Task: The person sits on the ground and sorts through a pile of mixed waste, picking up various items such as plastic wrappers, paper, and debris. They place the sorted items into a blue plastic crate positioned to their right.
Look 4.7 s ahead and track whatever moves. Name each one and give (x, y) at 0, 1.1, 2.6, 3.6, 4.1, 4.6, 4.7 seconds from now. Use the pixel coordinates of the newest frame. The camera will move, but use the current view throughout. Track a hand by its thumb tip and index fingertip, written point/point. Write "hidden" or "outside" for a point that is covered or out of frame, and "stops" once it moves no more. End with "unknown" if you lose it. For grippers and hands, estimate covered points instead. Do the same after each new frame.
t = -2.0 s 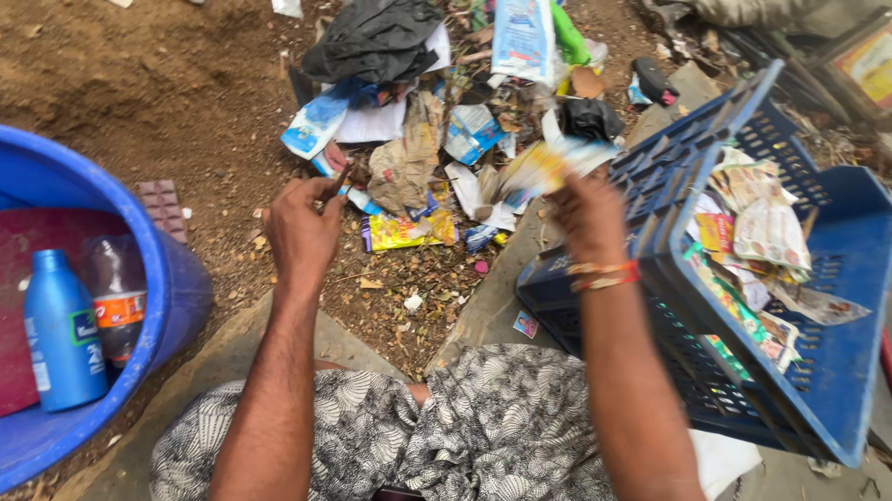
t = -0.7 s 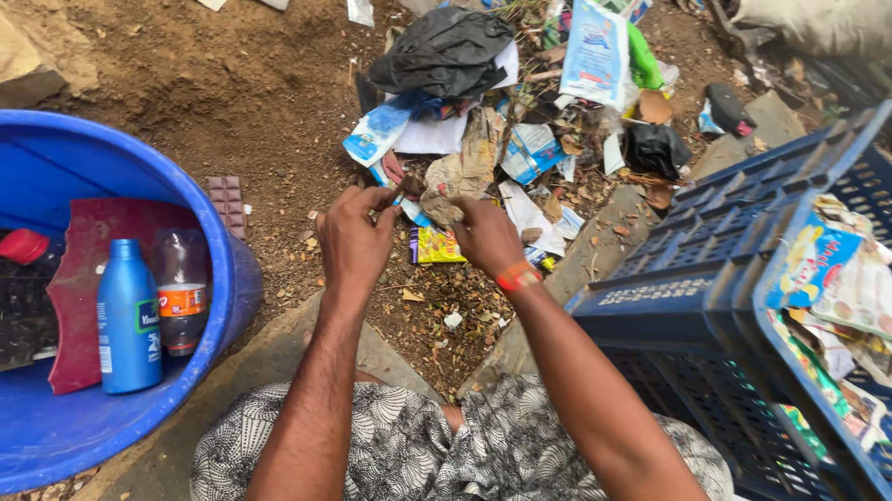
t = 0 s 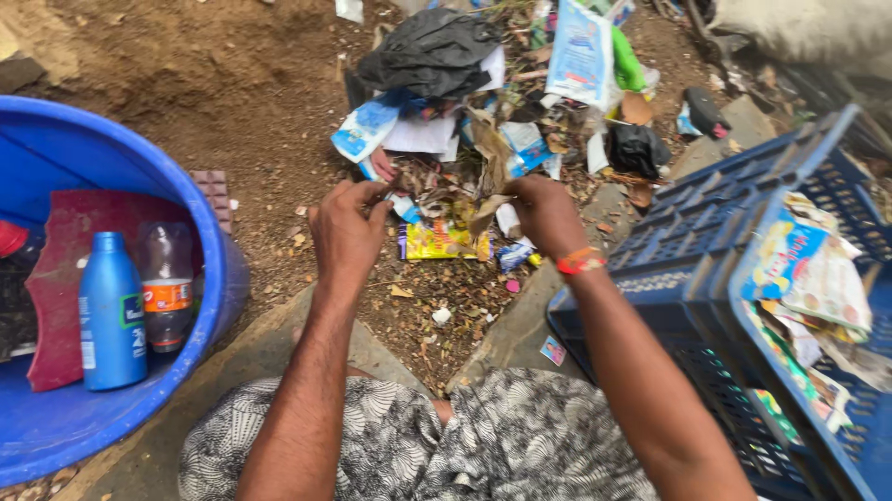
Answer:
blue and yellow wrapper: (782, 257) (782, 257) (740, 236) (736, 255) stops
crumpled brown paper: (489, 170) (806, 250) (806, 250) (766, 226) stops
short wooden stick: (389, 185) (396, 197) hidden hidden hidden (703, 243) (709, 246)
left hand: (389, 204)/(382, 193) (391, 217)/(387, 205) (716, 257)/(717, 209) (713, 241)/(713, 197) (710, 241)/(711, 199) (702, 238)/(710, 197) (703, 237)/(709, 197)
right hand: (512, 199)/(507, 191) (891, 308)/outside (735, 267)/(727, 265) (803, 267)/(801, 259) (773, 275)/(767, 266) (729, 257)/(716, 251) (739, 257)/(727, 249)

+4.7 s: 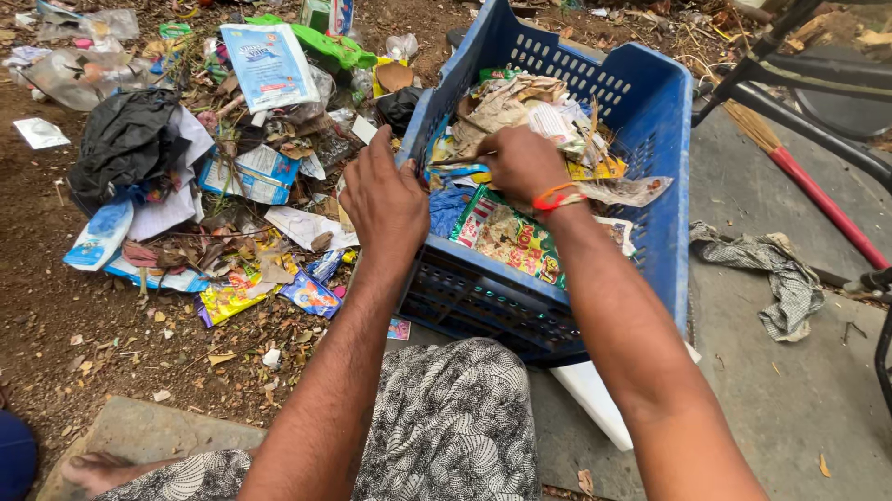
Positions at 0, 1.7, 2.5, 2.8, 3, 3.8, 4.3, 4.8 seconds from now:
short wooden stick: (460, 161) (578, 167) (299, 282) (296, 281) (305, 289) hidden hidden (300, 282)
large black plastic bag: (125, 142) (125, 142) (154, 129) (148, 124) (142, 79) (562, 155) (498, 199) (498, 199)
left hand: (408, 166)/(384, 128) (193, 316)/(188, 309) (193, 180)/(160, 163) (153, 155)/(147, 148) (115, 99)/(104, 92) (522, 127)/(527, 135) (343, 156)/(350, 144) (174, 178)/(149, 176)
right hand: (489, 155)/(480, 154) (588, 155)/(591, 154) (323, 287)/(327, 284) (321, 285)/(322, 283) (324, 289)/(326, 288) (321, 295)/(317, 262) (330, 294)/(329, 289) (324, 284)/(326, 281)

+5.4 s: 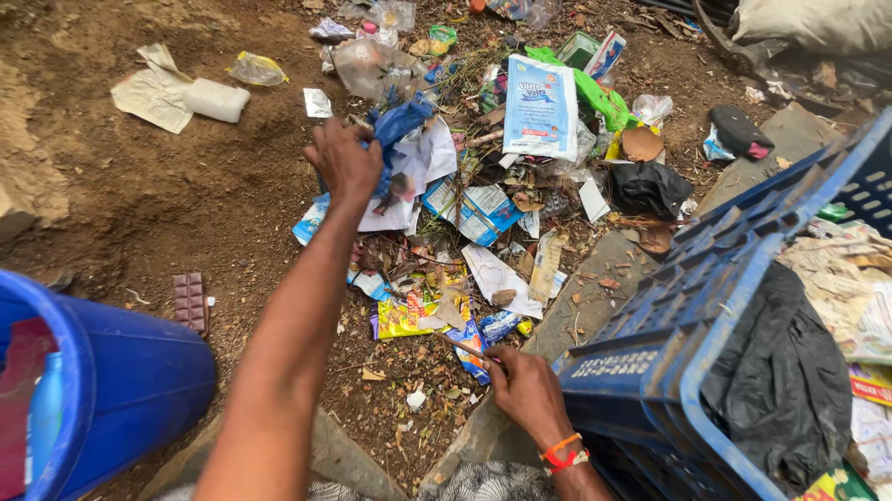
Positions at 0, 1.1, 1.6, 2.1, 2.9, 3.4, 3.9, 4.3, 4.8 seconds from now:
short wooden stick: (468, 349) hidden hidden (461, 365) (460, 362) (462, 367) hidden hidden hidden
blue plastic bag: (397, 132) outside (812, 333) stops
white paper sheet: (400, 195) (400, 195) (400, 195) (400, 195) (375, 185) (382, 220) (515, 162) (701, 256) outside
left hand: (381, 148)/(371, 143) outside (541, 205)/(532, 190) (382, 250)/(360, 232) (376, 228)/(379, 213) (378, 264)/(378, 256) (492, 205)/(495, 194) outside (748, 309)/(775, 276)

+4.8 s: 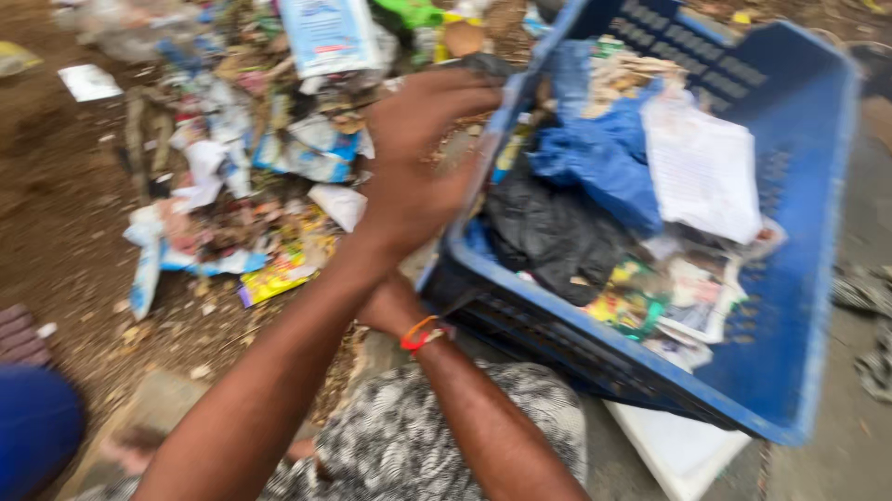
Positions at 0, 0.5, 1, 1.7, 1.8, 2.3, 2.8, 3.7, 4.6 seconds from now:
short wooden stick: hidden (330, 281) (327, 282) (329, 286) (329, 287) (336, 286) (337, 287) hidden (348, 269)
blue and white wrapper: (145, 267) (152, 259) (173, 232) (214, 238) (217, 238) (220, 244) (197, 226) (698, 268) (679, 254)
left hand: (489, 146)/(490, 106) (184, 286)/(149, 265) (172, 253)/(163, 242) (197, 268)/(207, 256) (195, 272)/(208, 256) (209, 273)/(214, 264) (201, 247)/(197, 250) (655, 262)/(687, 238) (228, 249)/(223, 238)
right hand: (351, 293)/(351, 281) (356, 284)/(359, 277) (348, 286)/(352, 279) (353, 288)/(355, 281) (353, 289)/(355, 281) (356, 288)/(358, 281) (356, 289)/(359, 284) (360, 290)/(360, 284) (382, 284)/(375, 270)

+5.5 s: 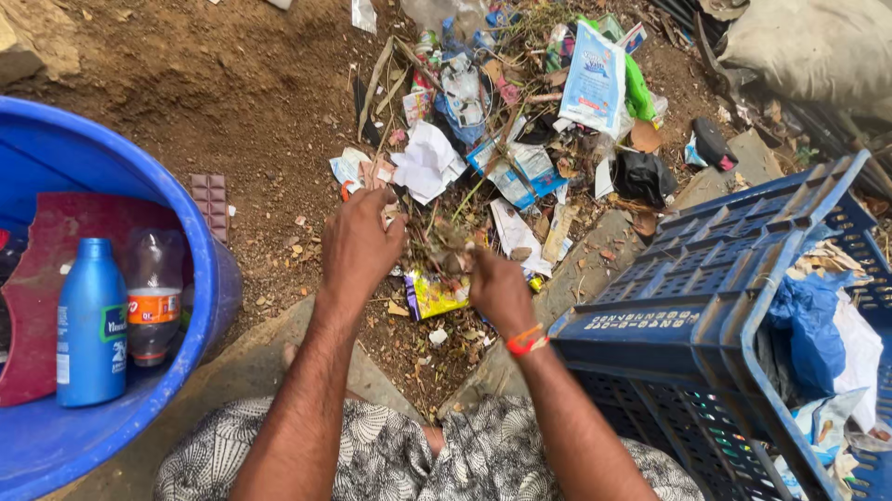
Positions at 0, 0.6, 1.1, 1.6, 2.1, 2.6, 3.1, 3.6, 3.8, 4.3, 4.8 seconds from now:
short wooden stick: (453, 252) (453, 226) (393, 185) (398, 186) (393, 198) (397, 208) (372, 190) (338, 167) (344, 166) (356, 169) (368, 176)
clump of dirty scraps: (446, 244) (446, 244) (440, 259) (429, 261) (544, 218) outside hidden hidden hidden hidden hidden
orange snack wrapper: (405, 262) (405, 262) (405, 262) (405, 262) (405, 262) (405, 262) (405, 262) (405, 262) (364, 256) (408, 234) (446, 272)
left hand: (401, 220)/(386, 199) (435, 251)/(440, 225) (392, 197)/(390, 189) (393, 199)/(391, 189) (394, 206)/(392, 197) (399, 215)/(397, 208) (371, 202)/(367, 191) (341, 177)/(335, 165) (341, 178)/(338, 166) (357, 183)/(352, 173) (367, 191)/(361, 183)
right hand: (478, 261)/(472, 250) (480, 244)/(472, 234) (448, 271)/(446, 227) (438, 256)/(430, 236) (549, 235)/(565, 209) outside unknown

